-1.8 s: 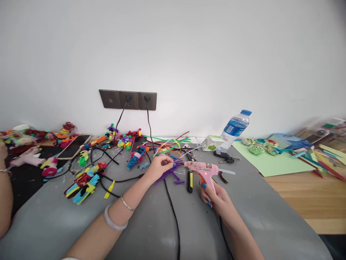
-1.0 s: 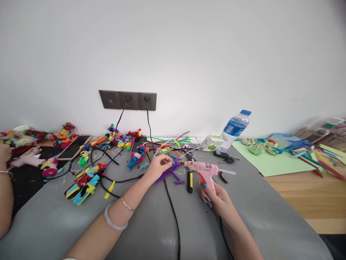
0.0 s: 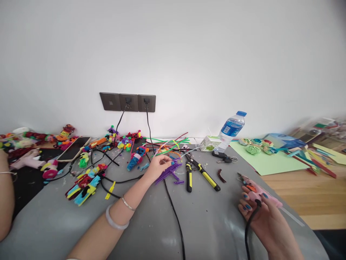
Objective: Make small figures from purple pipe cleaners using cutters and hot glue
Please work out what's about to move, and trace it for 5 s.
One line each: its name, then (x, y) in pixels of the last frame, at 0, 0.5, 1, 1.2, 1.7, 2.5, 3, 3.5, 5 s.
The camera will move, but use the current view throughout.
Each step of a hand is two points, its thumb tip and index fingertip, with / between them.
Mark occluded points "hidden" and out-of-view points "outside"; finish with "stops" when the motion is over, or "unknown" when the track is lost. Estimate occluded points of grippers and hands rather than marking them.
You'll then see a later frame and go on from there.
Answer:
pink hot glue gun: (258, 194) (260, 192) (253, 189) stops
right hand: (257, 191)/(246, 190) (243, 196)/(246, 213) (226, 183)/(227, 190) (205, 167)/(203, 167) (185, 161)/(182, 161) (185, 162)/(184, 164) (184, 163)/(183, 164) stops

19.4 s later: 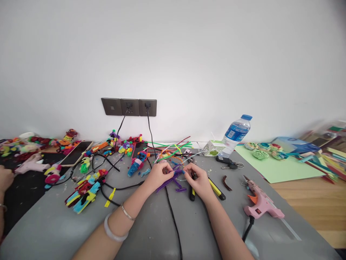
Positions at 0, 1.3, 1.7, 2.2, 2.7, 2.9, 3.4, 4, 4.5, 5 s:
left hand: (174, 173)/(172, 175) (173, 168)/(173, 167) (172, 168)/(172, 168) (172, 169)/(173, 167) (173, 169)/(174, 167) (174, 169)/(174, 168) (175, 170)/(173, 172) (177, 172)/(174, 174) (174, 170)/(175, 168) (174, 169)/(174, 169)

